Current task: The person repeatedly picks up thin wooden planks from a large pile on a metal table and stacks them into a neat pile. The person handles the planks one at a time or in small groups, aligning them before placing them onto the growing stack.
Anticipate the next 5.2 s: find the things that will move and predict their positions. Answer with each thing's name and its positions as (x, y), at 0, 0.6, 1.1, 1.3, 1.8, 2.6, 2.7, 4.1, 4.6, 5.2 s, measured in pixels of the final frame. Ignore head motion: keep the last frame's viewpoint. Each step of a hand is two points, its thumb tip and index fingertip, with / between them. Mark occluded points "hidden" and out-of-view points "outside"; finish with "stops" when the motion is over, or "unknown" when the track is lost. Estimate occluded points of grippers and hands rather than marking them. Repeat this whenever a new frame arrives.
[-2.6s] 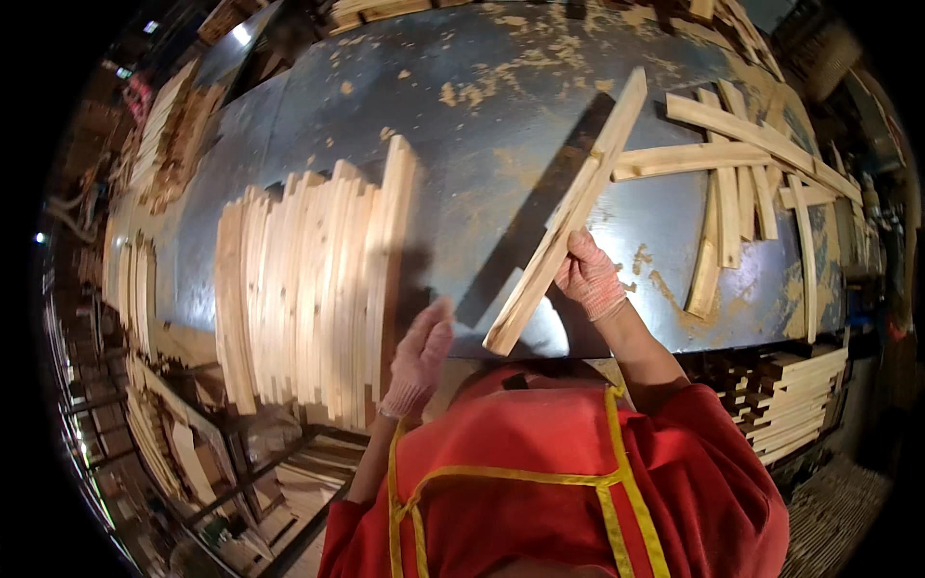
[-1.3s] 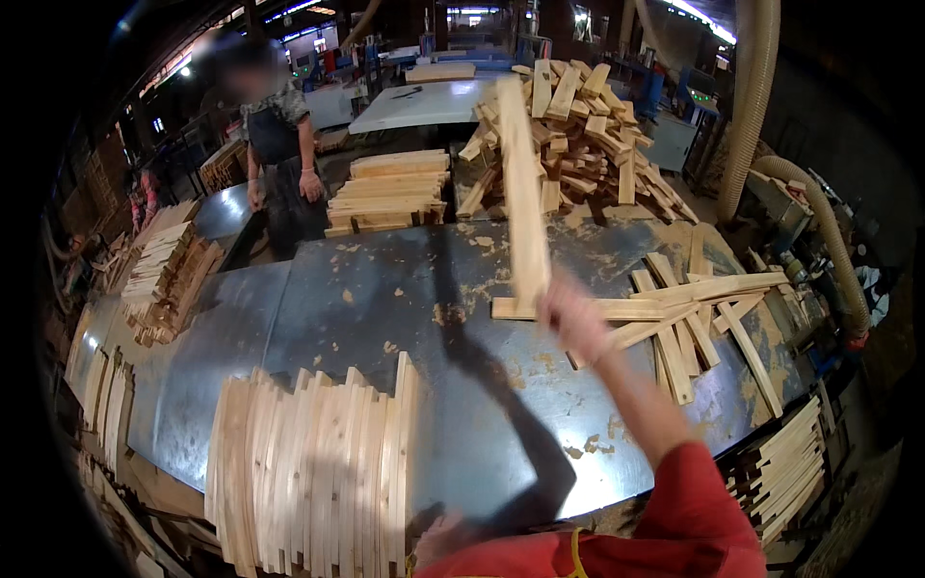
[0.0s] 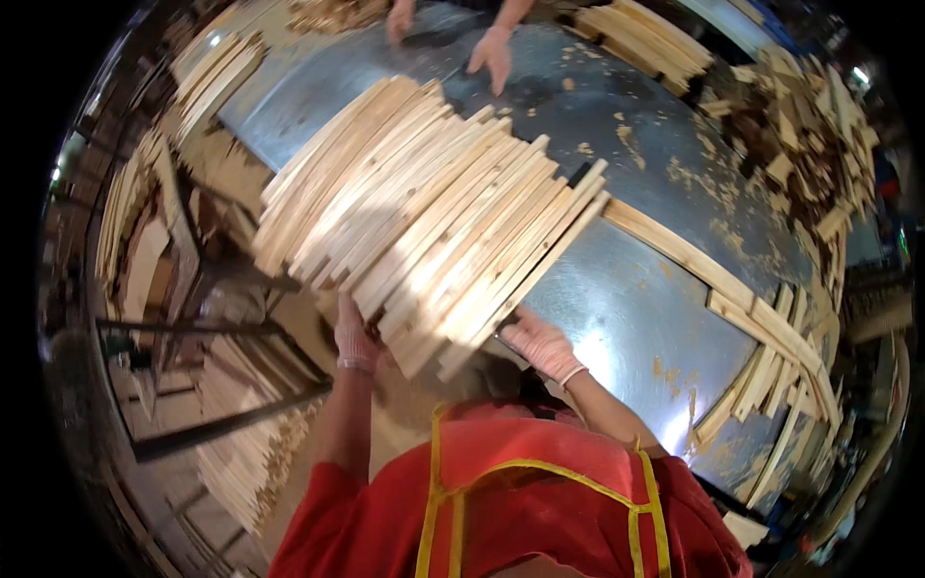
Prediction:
stack of wooden planks: (462, 249) (510, 270) (569, 227) (614, 130) (530, 249) (453, 217) (435, 208) (430, 225) stops
wooden plank: hidden (757, 311) (757, 311) (757, 311) (757, 311) (757, 311) (757, 311) (761, 275) (526, 231) (513, 210)
small bunch of wooden planks: hidden hidden hidden hidden hidden (749, 345) (749, 345) (756, 326) (568, 258) (526, 220)
left hand: (347, 298)/(358, 310) (471, 245)/(459, 245) (535, 210)/(525, 192) (565, 128)/(551, 95) (468, 237)/(469, 196) (380, 232)/(376, 221) (363, 225)/(354, 207) (683, 293)/(682, 288) (472, 335)/(455, 316) (506, 321)/(506, 270)
right hand: (509, 338)/(509, 328) (561, 271)/(576, 265) (610, 248)/(622, 241) (671, 192)/(687, 175) (572, 285)/(588, 254) (449, 266)/(495, 256) (443, 263)/(476, 245) (743, 316)/(751, 314) (561, 245)/(579, 235) (686, 333)/(721, 328)

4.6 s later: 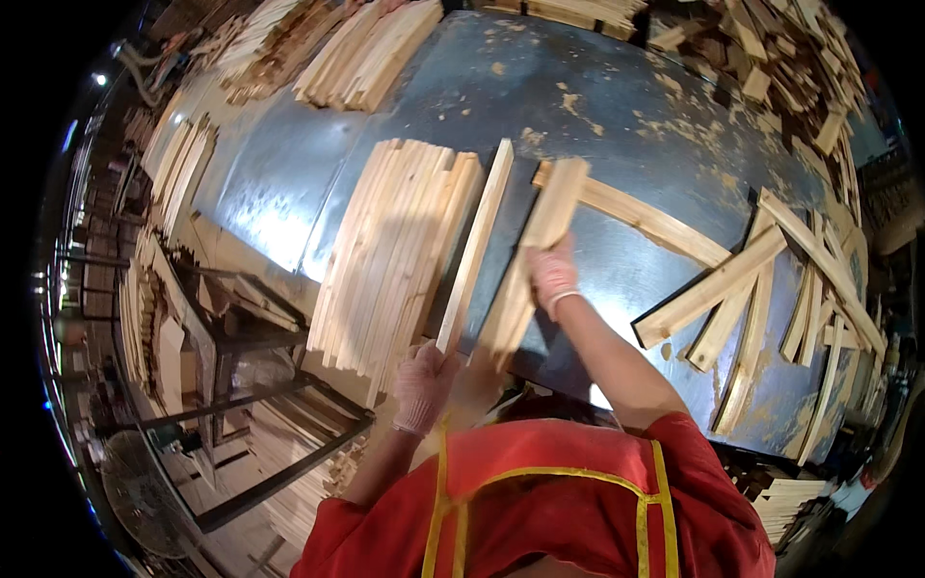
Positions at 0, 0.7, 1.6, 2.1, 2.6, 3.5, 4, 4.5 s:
wooden plank: (639, 215) (639, 215) (511, 238) (472, 281) (467, 267) (463, 298) hidden hidden
wooden plank: (474, 253) (446, 241) hidden hidden hidden hidden hidden hidden
small bunch of wooden planks: (528, 267) (465, 246) hidden hidden hidden hidden hidden hidden
wooden plank: (711, 286) (711, 295) (520, 231) hidden hidden hidden hidden hidden
wooden plank: hidden hidden hidden hidden hidden (424, 290) (402, 271) (399, 226)
left hand: (460, 362)/(440, 347) (488, 341)/(473, 293) (532, 333)/(505, 290) (453, 378)/(425, 351) (490, 357)/(450, 314) (414, 410)/(418, 410) (341, 372)/(372, 367) (372, 356)/(397, 342)
right hand: (529, 247)/(549, 228) (693, 301)/(731, 287) (541, 287)/(539, 290) (476, 307)/(495, 275) (479, 308)/(489, 295) (477, 298)/(480, 285) (487, 303)/(487, 293) (444, 313)/(440, 292)

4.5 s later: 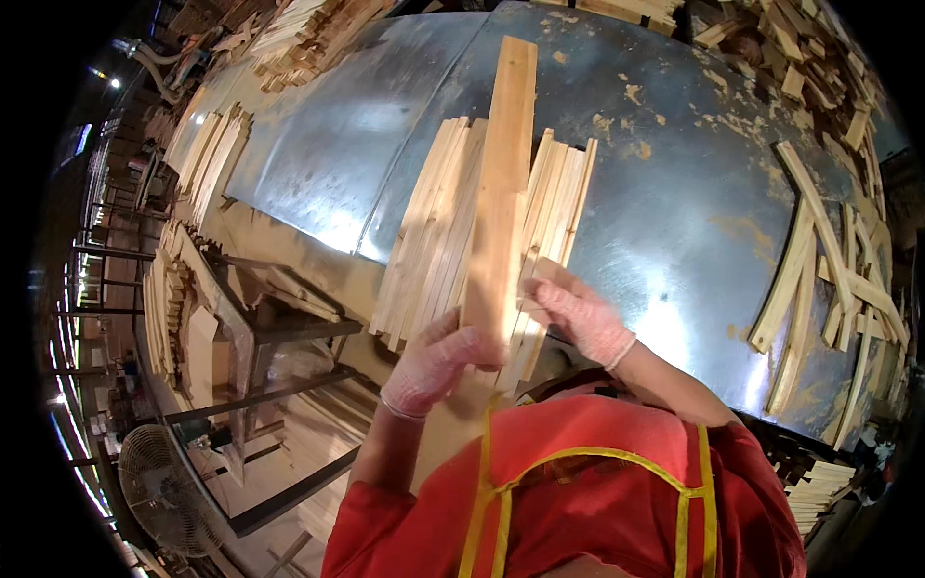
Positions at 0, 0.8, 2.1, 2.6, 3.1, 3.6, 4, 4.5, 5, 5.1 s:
wooden plank: (502, 195) (625, 193) (688, 212) (711, 229) (714, 240) (660, 219) (645, 216) (571, 215) (491, 238) (492, 234)
wooden plank: (783, 275) (783, 275) (783, 275) (783, 275) (783, 275) (783, 275) (783, 275) (644, 230) (626, 230) (629, 225)
left hand: (480, 330)/(495, 318) (598, 290)/(588, 284) (715, 247)/(677, 204) (655, 371)/(647, 305) (639, 372)/(633, 309) (621, 335)/(600, 324) (625, 332)/(610, 321) (561, 309)/(543, 302) (465, 312)/(444, 295) (470, 308)/(444, 280)
right hand: (542, 288)/(530, 268) (615, 323)/(584, 287) (657, 310)/(628, 303) (719, 258)/(688, 250) (690, 285)/(671, 267) (649, 279)/(625, 271) (657, 254)/(622, 263) (620, 293)/(648, 262) (606, 303)/(637, 262) (599, 300)/(631, 258)

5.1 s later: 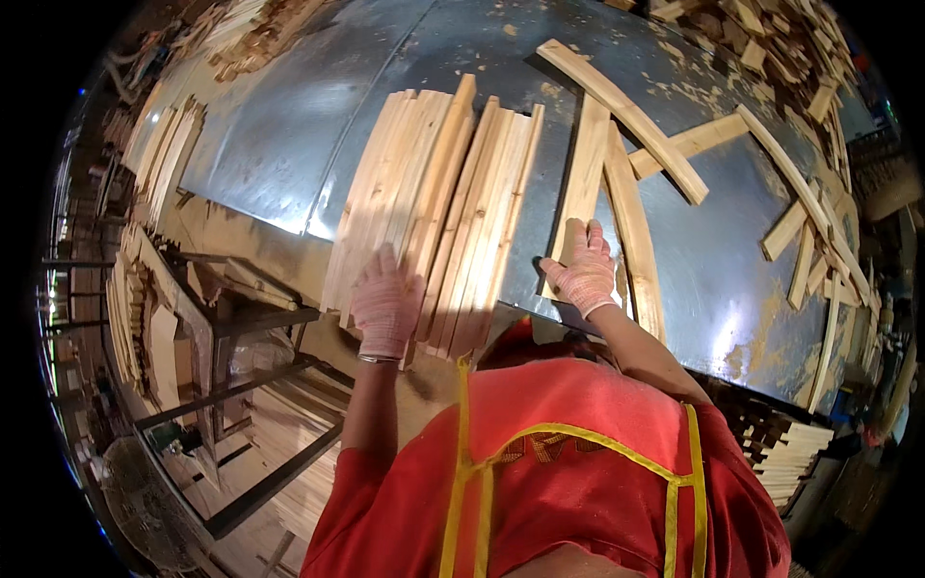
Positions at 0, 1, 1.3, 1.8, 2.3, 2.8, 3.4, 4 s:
wooden plank: (581, 191) (536, 165) (527, 177) hidden hidden hidden hidden hidden
curved wooden plank: (629, 118) (602, 94) (613, 183) (564, 164) hidden hidden hidden hidden
curved wooden plank: (633, 228) (633, 228) (595, 211) (522, 185) hidden hidden hidden hidden
wooden plank: (691, 142) (691, 142) (691, 142) (691, 142) (684, 136) (598, 177) (633, 214) hidden
pair of wooden planks: hidden (764, 145) (764, 145) (764, 145) (764, 145) (811, 161) (780, 231) (721, 222)
left hand: (419, 278)/(391, 252) (514, 276)/(504, 235) (517, 273)/(507, 235) (548, 260)/(528, 225) (528, 256)/(520, 224) (573, 249)/(557, 201) (587, 271)/(588, 257) (601, 292)/(599, 243)
right hand: (552, 265)/(583, 222) (645, 171)/(648, 140) (625, 293)/(647, 246) (541, 293)/(536, 272) (646, 170)/(634, 148) (730, 219)/(728, 173) (622, 233)/(629, 221) (728, 247)/(732, 242)

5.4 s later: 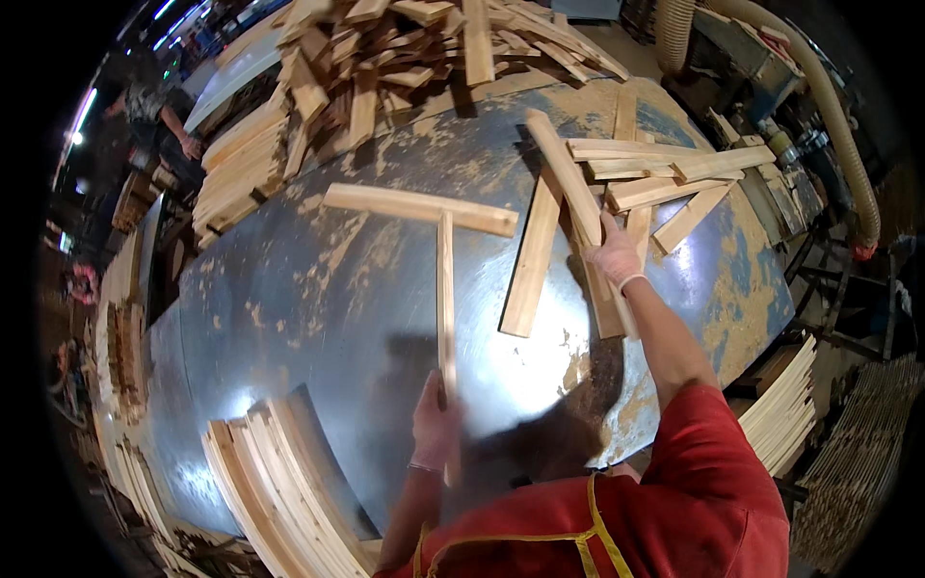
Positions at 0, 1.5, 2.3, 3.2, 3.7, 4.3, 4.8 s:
wooden plank: (447, 332) (527, 242) (527, 242) (527, 242) hidden hidden hidden
bunch of wooden planks: (658, 173) (658, 173) (644, 174) (613, 277) (496, 372) (487, 373) (487, 373)
wooden plank: hidden hidden hidden hidden hidden (404, 369) (411, 390)
left hand: (457, 400)/(438, 371) (436, 401)/(421, 360) (592, 150)/(579, 125) (627, 325)/(607, 311) (504, 417)/(492, 397) (405, 512)/(357, 499) (394, 509)/(352, 497)
right hand: (587, 253)/(603, 216) (667, 212)/(669, 197) (703, 151)/(695, 155) (635, 275)/(640, 251) (500, 386)/(517, 331) (364, 501)/(371, 461) (426, 427)/(416, 392)

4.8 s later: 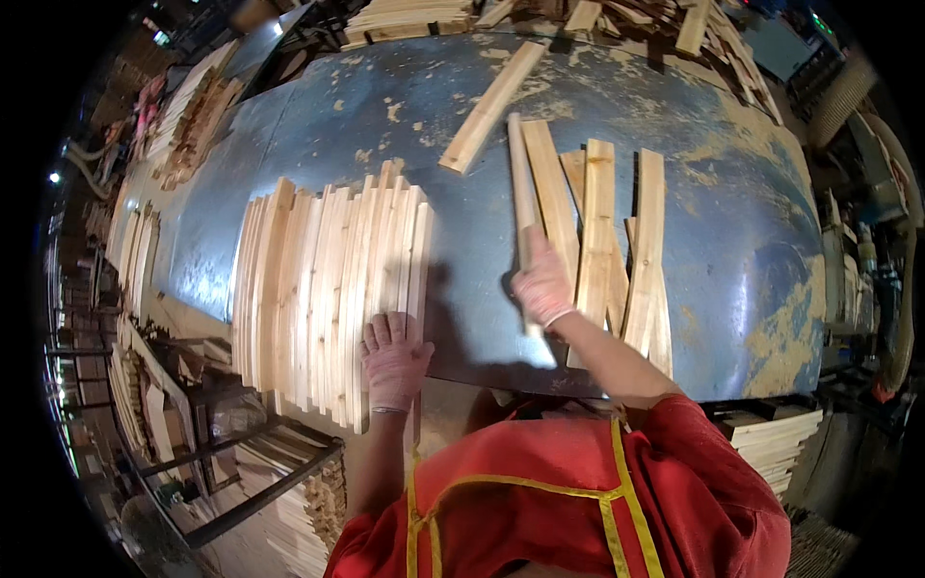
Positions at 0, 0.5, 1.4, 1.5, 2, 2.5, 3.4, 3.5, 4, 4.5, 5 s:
wooden plank: (493, 105) (493, 105) (493, 105) (493, 105) (493, 105) (493, 105) (493, 105) (497, 97) (557, 115) (543, 279) (520, 254)
wooden plank: (526, 231) (464, 255) (430, 313) hidden hidden hidden hidden hidden hidden hidden hidden
wooden plank: (646, 253) (646, 253) (648, 261) (603, 270) (465, 274) hidden hidden hidden hidden hidden hidden
pair of wooden planks: (561, 217) (561, 217) (561, 217) (561, 217) (557, 248) (449, 281) (452, 275) (452, 275) (452, 275) (452, 275) hidden
wooden plank: hidden (661, 331) (661, 331) (661, 331) (661, 331) (661, 331) (504, 101) (462, 84) (538, 106) (532, 299) (462, 288)
left hand: (426, 346)/(392, 313) (470, 344)/(449, 307) (494, 379)/(480, 339) (521, 359)/(509, 330) (460, 366)/(448, 338) (457, 360)/(434, 324) (455, 354)/(452, 328) (454, 350)/(455, 334) (454, 349)/(452, 325) (481, 383)/(467, 345) (446, 365)/(424, 334)
right hand: (516, 275)/(524, 239) (586, 271)/(603, 252) (633, 282)/(656, 262) (603, 300)/(622, 276) (566, 279)/(591, 247) (459, 358)/(475, 317) (499, 137)/(517, 119) (457, 120)/(475, 101) (557, 169)/(572, 138) (528, 326)/(524, 318) (541, 326)/(550, 299)

